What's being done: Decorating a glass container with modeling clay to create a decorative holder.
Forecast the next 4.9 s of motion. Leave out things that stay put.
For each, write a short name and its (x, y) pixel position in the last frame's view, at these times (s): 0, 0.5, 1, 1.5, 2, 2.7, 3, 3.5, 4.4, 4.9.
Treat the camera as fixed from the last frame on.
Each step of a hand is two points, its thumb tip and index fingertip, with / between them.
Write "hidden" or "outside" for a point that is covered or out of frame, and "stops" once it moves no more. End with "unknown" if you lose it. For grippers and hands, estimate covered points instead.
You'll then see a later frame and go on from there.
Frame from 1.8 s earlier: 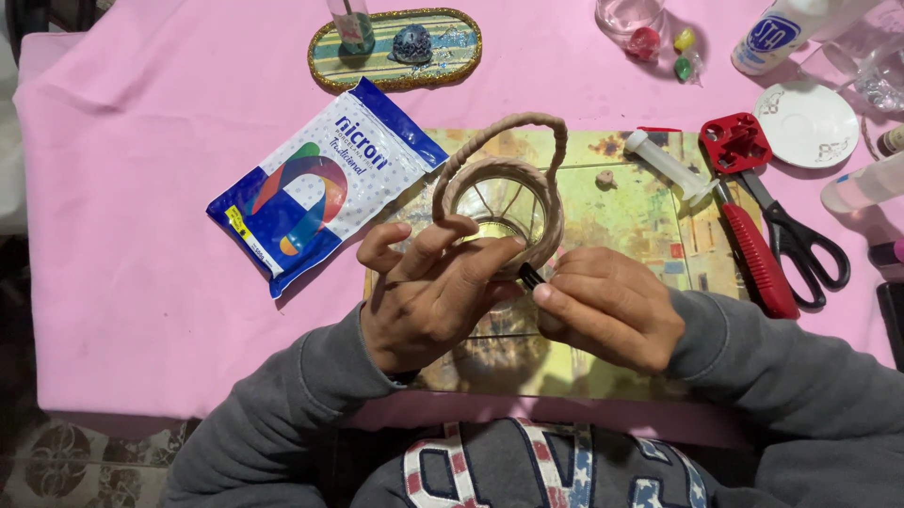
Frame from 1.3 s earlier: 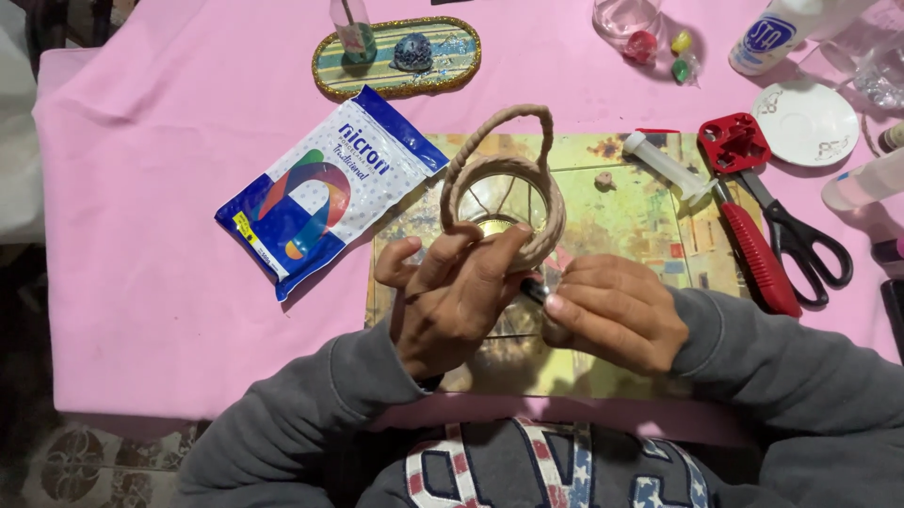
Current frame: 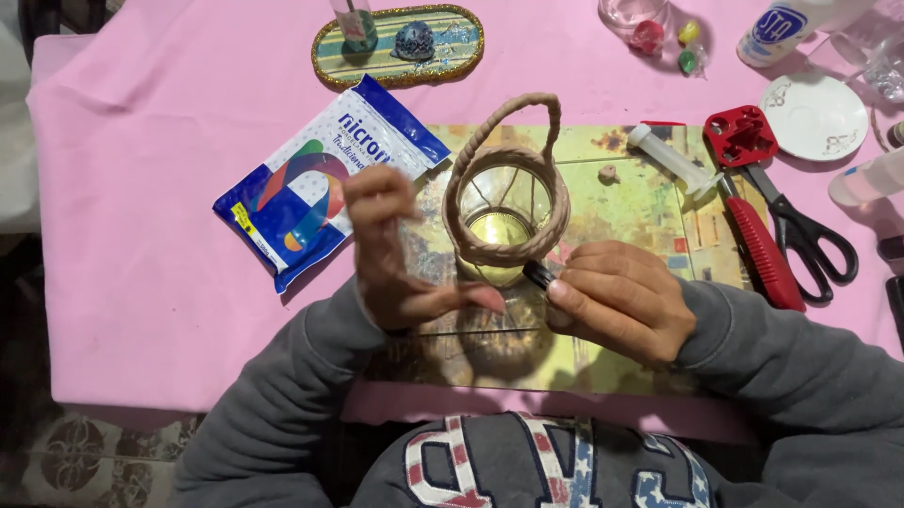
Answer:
glass container with clay rim and handle: (504, 207) (504, 207) (497, 210) (494, 210) (487, 215) stops
small bottle with black cap: (548, 285) (543, 278) (550, 275) (540, 273) (546, 283) (548, 286) (537, 283) (529, 276) (519, 286) (520, 300)
left hand: (497, 310)/(413, 212) (499, 265)/(480, 238) (510, 270)/(483, 244) (493, 258)/(482, 244) (522, 287)/(501, 246) (520, 286)/(498, 243) (518, 283)/(501, 244) (517, 282)/(501, 246) (511, 278)/(494, 250) (487, 277)/(475, 256)
right hand: (548, 307)/(554, 285) (544, 303)/(549, 282) (550, 306)/(559, 276) (538, 304)/(542, 273) (549, 309)/(552, 281) (544, 305)/(550, 286) (539, 309)/(541, 283) (530, 297)/(534, 276) (526, 311)/(524, 288) (527, 326)/(527, 300)

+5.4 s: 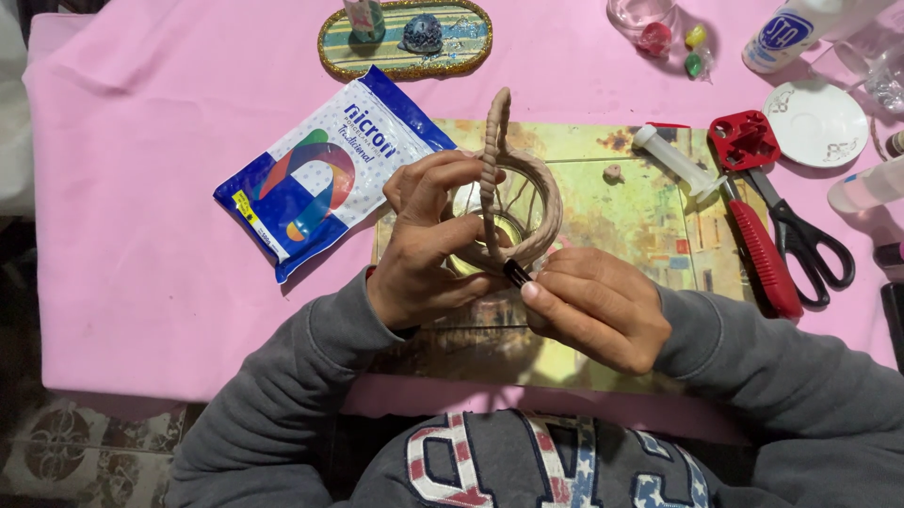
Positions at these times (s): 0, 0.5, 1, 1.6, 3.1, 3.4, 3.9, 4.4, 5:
small bottle with black cap: (524, 284) (536, 298) (538, 282) (536, 279) (544, 295) (548, 288) (553, 280) (555, 278) (552, 265)
left hand: (498, 261)/(489, 249) (515, 282)/(497, 230) (528, 264)/(491, 245) (531, 267)/(499, 246) (503, 281)/(480, 246) (527, 283)/(496, 252) (534, 278)/(505, 253) (540, 285)/(510, 236) (535, 270)/(515, 239)
right hand: (534, 304)/(531, 285) (541, 325)/(542, 300) (540, 306)/(545, 287) (528, 305)/(538, 287) (545, 317)/(551, 298) (547, 311)/(553, 296) (546, 304)/(560, 288) (554, 305)/(564, 280) (552, 295)/(560, 268)

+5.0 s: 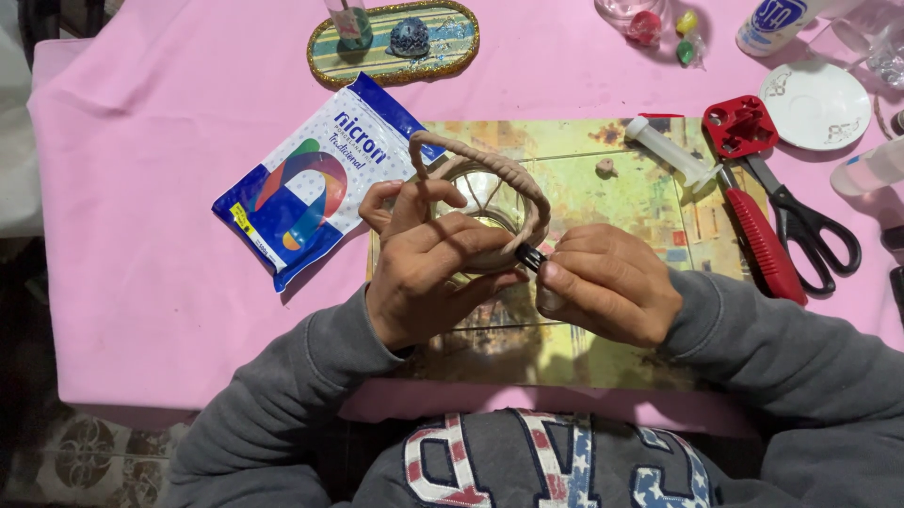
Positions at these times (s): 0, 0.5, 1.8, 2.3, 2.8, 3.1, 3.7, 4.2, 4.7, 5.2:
small bottle with black cap: (541, 265) (540, 284) (530, 282) (536, 305) (536, 290) (529, 286) (529, 294) (526, 289) (533, 309) (531, 286)
left hand: (524, 271)/(503, 241) (524, 274)/(502, 241) (510, 281)/(494, 254) (510, 291)/(492, 249) (513, 280)/(499, 262) (515, 277)/(499, 256) (511, 274)/(500, 252) (519, 272)/(511, 252) (511, 285)/(491, 249) (521, 273)/(513, 252)
right hand: (543, 296)/(548, 268) (541, 309)/(544, 285) (532, 309)/(538, 285) (538, 334)/(545, 306) (538, 317)/(544, 294) (527, 313)/(538, 293) (533, 317)/(534, 295) (524, 314)/(531, 294) (551, 342)/(545, 312) (533, 312)/(538, 290)

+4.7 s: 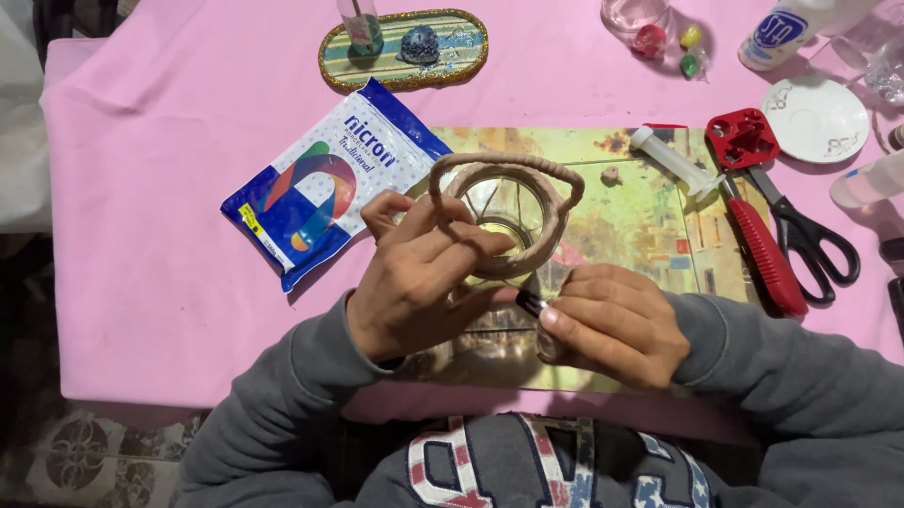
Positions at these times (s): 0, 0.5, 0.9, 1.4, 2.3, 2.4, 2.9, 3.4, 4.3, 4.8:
glass container with clay rim and handle: (504, 214) (508, 215) (506, 213) (516, 217) (515, 214) (517, 213) (522, 202) (524, 203) (527, 213) (530, 213)
small bottle with black cap: (541, 310) (538, 288) (530, 282) (597, 271) (558, 275) (559, 275) (577, 256) (568, 263) (555, 279) (551, 303)
left hand: (519, 287)/(499, 251) (529, 275)/(521, 253) (525, 261)/(524, 245) (541, 308)/(516, 277) (515, 287)/(506, 247) (517, 283)/(510, 247) (537, 279)/(525, 236) (540, 274)/(529, 235) (535, 281)/(530, 245) (537, 284)/(531, 245)
right hand: (559, 344)/(552, 313) (540, 314)/(545, 292) (526, 312)/(532, 289) (589, 301)/(607, 269) (558, 303)/(565, 277) (562, 304)/(568, 280) (575, 289)/(584, 253) (575, 287)/(578, 261) (557, 304)/(560, 282) (549, 329)/(558, 308)

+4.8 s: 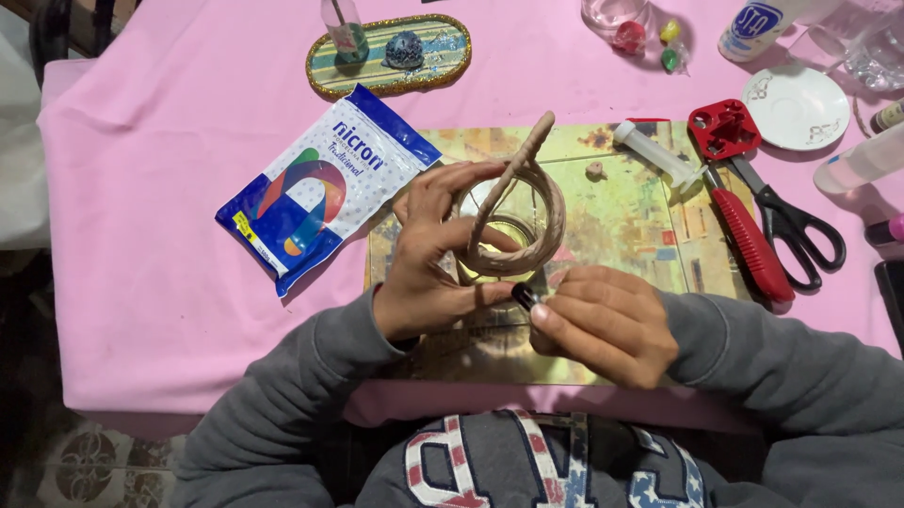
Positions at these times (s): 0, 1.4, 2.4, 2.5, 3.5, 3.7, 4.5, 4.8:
small bottle with black cap: (534, 306) (533, 291) (541, 305) (544, 304) (541, 286) stops
left hand: (518, 288)/(512, 248) (525, 287)/(495, 262) (523, 281)/(497, 247) (527, 277)/(497, 240) (510, 272)/(507, 252) stops
right hand: (534, 332)/(541, 311) (532, 320)/(539, 298) (546, 336)/(550, 309) (547, 336)/(553, 306) (541, 314)/(548, 290) (533, 300)/(541, 283) (536, 315)/(542, 297) (533, 310)/(543, 295)

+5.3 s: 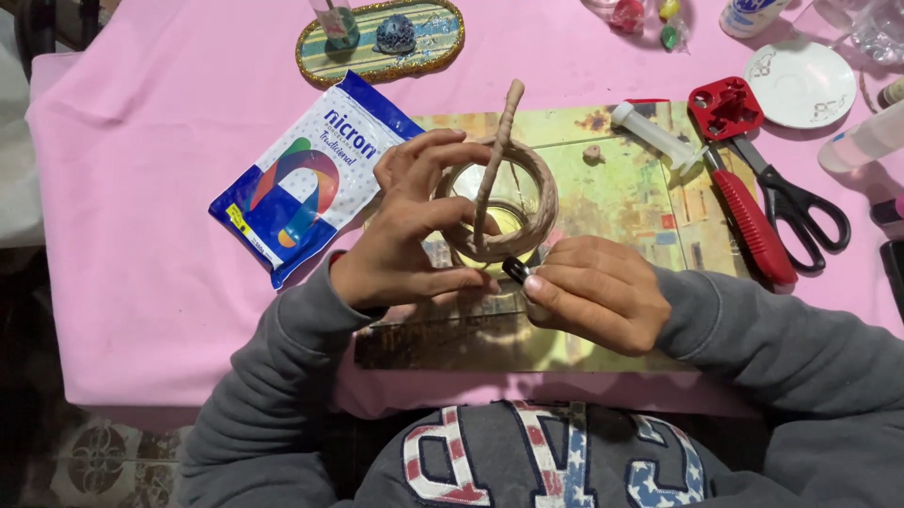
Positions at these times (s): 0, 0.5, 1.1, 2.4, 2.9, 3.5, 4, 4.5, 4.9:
glass container with clay rim and handle: (496, 202) (497, 202) (492, 204) (486, 201) (488, 203) (477, 198) stops
small bottle with black cap: (525, 278) (522, 277) (517, 298) (520, 281) (512, 272) (513, 282) (503, 275) (487, 271) (514, 279)
left hand: (492, 282)/(480, 239) (497, 263)/(495, 235) (490, 271)/(470, 238) (470, 255)/(468, 231) (473, 260)/(473, 234) (420, 321)/(339, 242) (472, 250)/(482, 225) (461, 244)/(463, 230) (465, 248)/(485, 231)
right hand: (528, 302)/(533, 277) (525, 301)/(526, 282) (520, 323)/(524, 303) (520, 306)/(525, 286) (514, 299)/(519, 279) (520, 304)/(521, 285) (508, 294)/(508, 281) (484, 297)/(491, 284) (517, 308)/(520, 287)

